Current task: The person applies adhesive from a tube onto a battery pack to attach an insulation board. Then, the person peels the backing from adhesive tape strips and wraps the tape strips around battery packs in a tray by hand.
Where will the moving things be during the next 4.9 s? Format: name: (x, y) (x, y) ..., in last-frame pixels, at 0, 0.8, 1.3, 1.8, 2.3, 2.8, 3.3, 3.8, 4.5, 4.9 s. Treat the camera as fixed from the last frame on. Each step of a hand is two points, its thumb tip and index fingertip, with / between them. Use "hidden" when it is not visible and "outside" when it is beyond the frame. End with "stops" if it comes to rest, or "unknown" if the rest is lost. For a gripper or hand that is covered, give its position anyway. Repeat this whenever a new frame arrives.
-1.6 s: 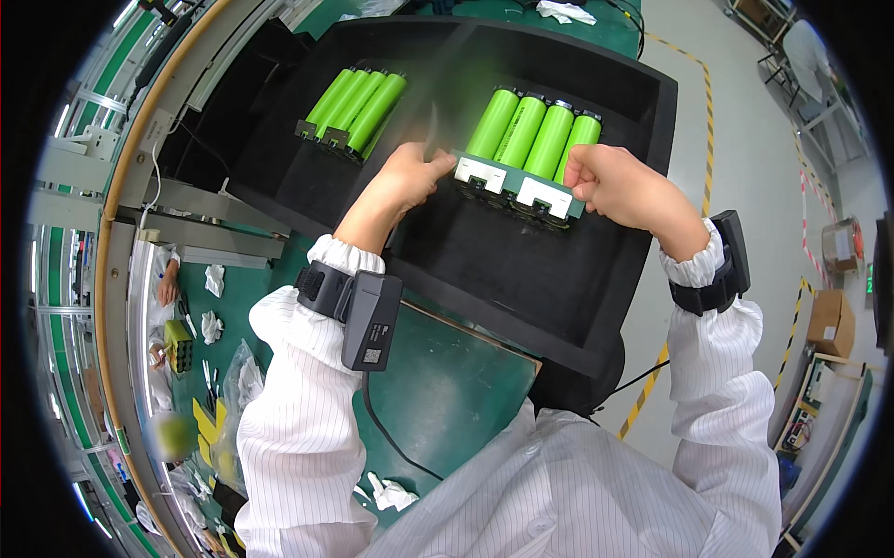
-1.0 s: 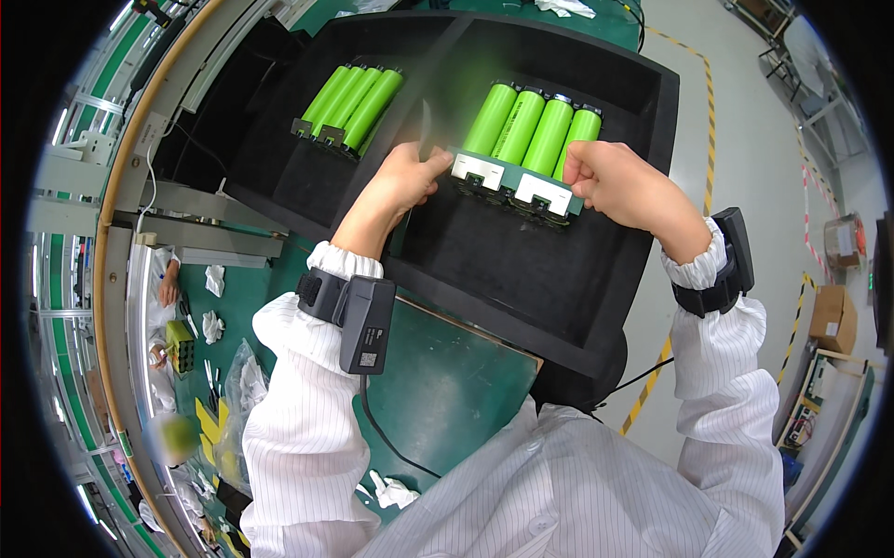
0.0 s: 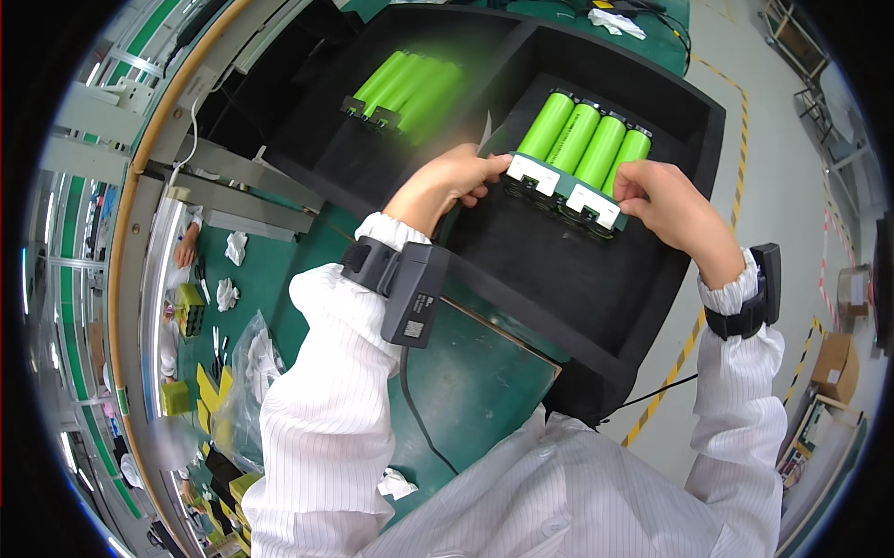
green battery pack: (578, 158) (578, 158) (587, 159) (571, 152) (606, 96) (611, 83) stops
green adhesive strip: (566, 183) (563, 182) (572, 182) (563, 161) hidden hidden hidden hidden hidden hidden
green adhesive strip: hidden hidden hidden hidden hidden hidden (606, 185) (477, 382) (391, 465) (390, 481)
green adhesive strip: (485, 137) (481, 133) (484, 125) (488, 117) (493, 108) (522, 123) (568, 211) (447, 415) (384, 491) (390, 504)
left hand: (513, 159)/(501, 172) (502, 147)/(502, 163) (517, 118)/(507, 180) (501, 103)/(490, 173) (470, 31)/(535, 91) (514, 60)/(545, 97) (605, 179)/(605, 200) (454, 387)/(485, 361) (386, 486)/(394, 445) (378, 494)/(393, 457)
right hand: (628, 207)/(632, 195) (620, 218)/(634, 170) (609, 134)/(638, 156) (643, 106)/(637, 136) (712, 77)/(674, 104) (701, 101)/(692, 100) (630, 175)/(615, 146) (479, 367)/(460, 343) (391, 452)/(362, 441) (382, 468)/(353, 451)

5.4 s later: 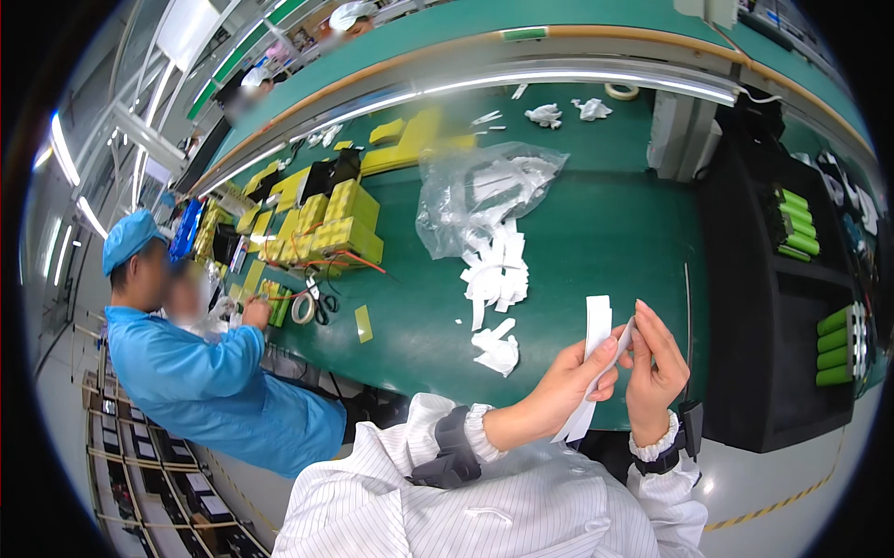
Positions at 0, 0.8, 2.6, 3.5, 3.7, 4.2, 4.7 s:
green adhesive strip: (609, 363) (459, 338) (804, 316) (836, 343) (836, 343) (843, 342) (843, 342)
green adhesive strip: (592, 365) (460, 357) (734, 239) (833, 279) stops
left hand: (611, 337)/(630, 330) (441, 327)/(454, 332) (752, 264)/(748, 267) (829, 298)/(828, 293) (828, 301)/(827, 296) (837, 298)/(836, 296) (840, 296)/(837, 296)
right hand: (639, 331)/(638, 315) (554, 325)/(556, 329) (809, 380)/(809, 388) (832, 387)/(833, 392) (834, 387)/(835, 392) stops

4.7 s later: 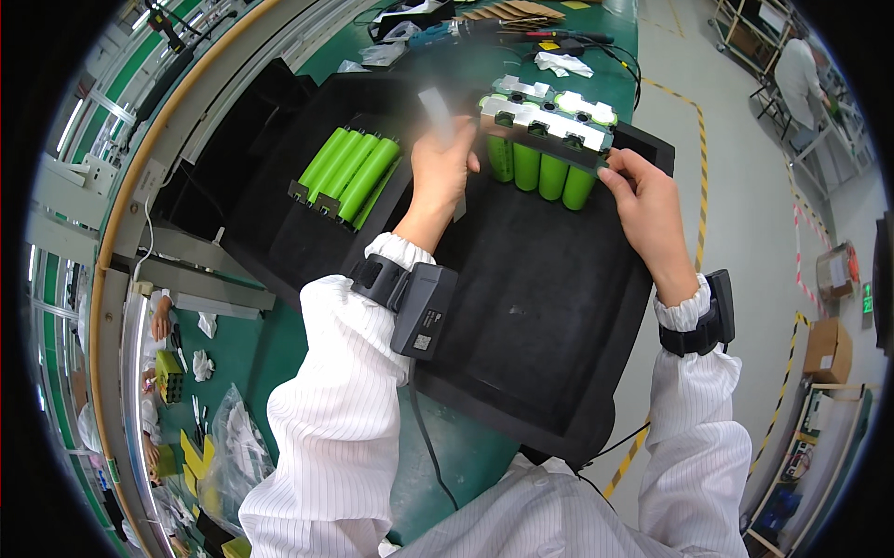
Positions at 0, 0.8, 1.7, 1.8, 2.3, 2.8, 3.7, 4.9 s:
green battery pack: (546, 144) (546, 144) (546, 144) (546, 144) (507, 190) (489, 260) stops
green adhesive strip: hidden hidden hidden hidden hidden (319, 516) outside outside
green adhesive strip: (444, 131) (449, 114) (448, 172) (433, 174) (289, 466) (270, 491) hidden outside
left hand: (472, 124)/(474, 124) (477, 118)/(477, 117) (455, 125)/(462, 128) (427, 120)/(441, 130) (246, 439)/(273, 427) (277, 495)/(294, 464) outside/(323, 556) outside
right hand: (607, 170)/(613, 170) (610, 163)/(616, 166) (617, 157)/(632, 99) (597, 141)/(620, 85) (552, 234)/(545, 153) (421, 482)/(397, 414) outside/(303, 557) (302, 509)/(294, 505)

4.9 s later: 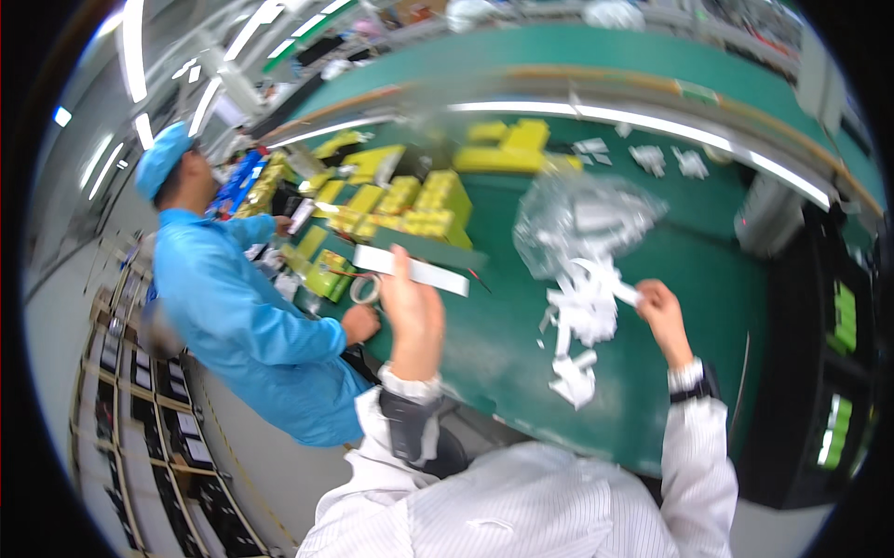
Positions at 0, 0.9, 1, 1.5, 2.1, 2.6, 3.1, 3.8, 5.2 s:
green adhesive strip: (430, 251) (870, 328) (874, 321) (852, 316) (843, 310) (833, 311) stops
green adhesive strip: (411, 271) (842, 278) (852, 268) (843, 261) (844, 257) (831, 261) (832, 259) (837, 262) hidden
left hand: (402, 246)/(406, 233) (865, 286)/(857, 278) (871, 278)/(864, 278) (857, 279)/(853, 276) (844, 272)/(843, 273) (835, 277)/(835, 279) (833, 274)/(833, 276) (835, 278)/(835, 279) (826, 276)/(823, 277)
right hand: (639, 304)/(638, 294) (870, 379)/(867, 380) unknown

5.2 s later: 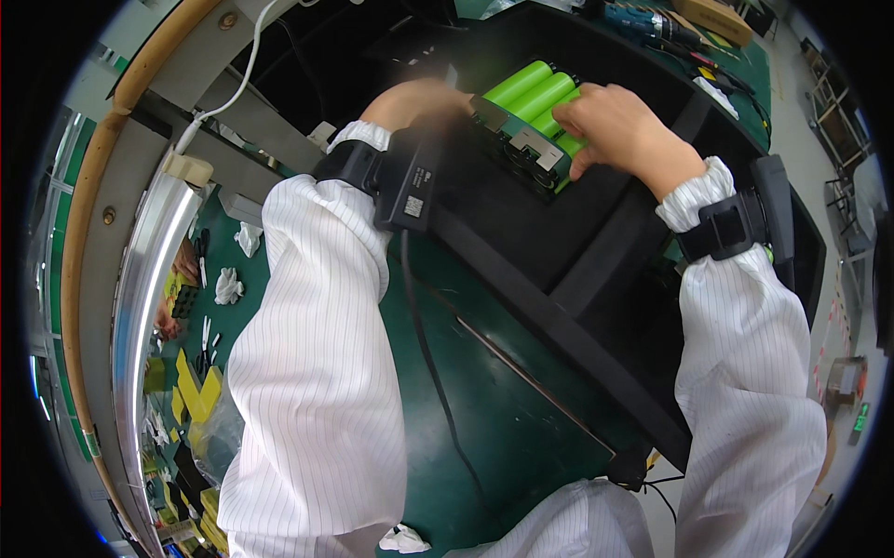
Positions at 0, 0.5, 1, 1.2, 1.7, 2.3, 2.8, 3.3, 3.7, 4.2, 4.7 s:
green battery pack: (532, 121) (532, 121) (544, 117) (543, 120) (556, 77) (570, 68) stops
green adhesive strip: hidden (446, 87) (450, 85) (454, 85) (466, 86) (483, 88) (598, 276) outside outside outside outside
left hand: (466, 104)/(466, 109) (458, 109)/(461, 110) (468, 80)/(466, 110) (468, 58)/(464, 109) outside/(484, 41) (468, 27)/(499, 48) (572, 304)/(598, 235) outside outside outside outside
right hand: (578, 167)/(578, 132) (571, 179)/(555, 132) (547, 172)/(582, 131) (543, 103)/(572, 121) (682, 25)/(667, 68) (642, 33)/(626, 65) (628, 294)/(637, 285) outside outside outside outside

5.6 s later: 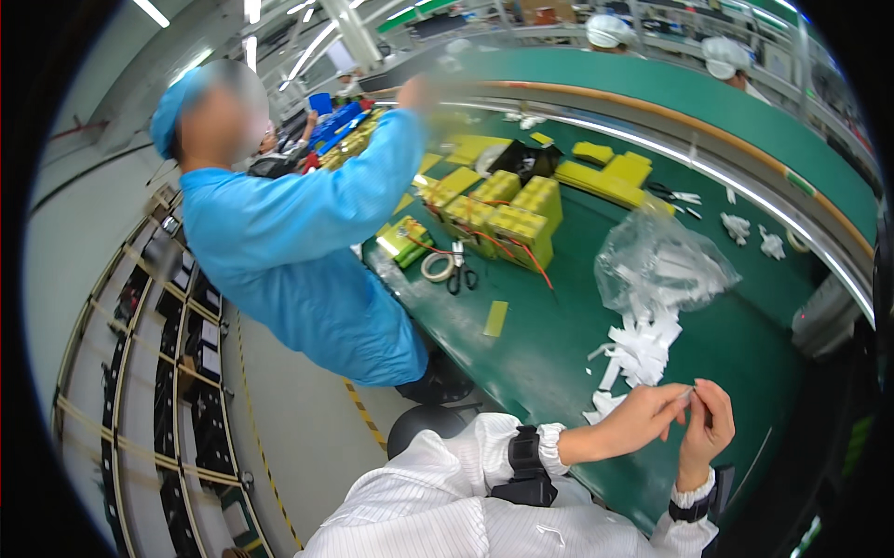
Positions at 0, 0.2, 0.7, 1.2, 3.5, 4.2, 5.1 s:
green adhesive strip: (686, 396) (667, 388) (666, 367) (665, 346) hidden hidden hidden
white backing paper: hidden hidden (657, 358) (656, 418) hidden hidden hidden
left hand: (684, 399)/(683, 406) (664, 390)/(662, 404) (507, 298)/(511, 296) (660, 321)/(658, 311) unknown
right hand: (697, 394)/(699, 390) (675, 387)/(679, 383) (692, 363)/(692, 366) (700, 393)/(699, 383) unknown

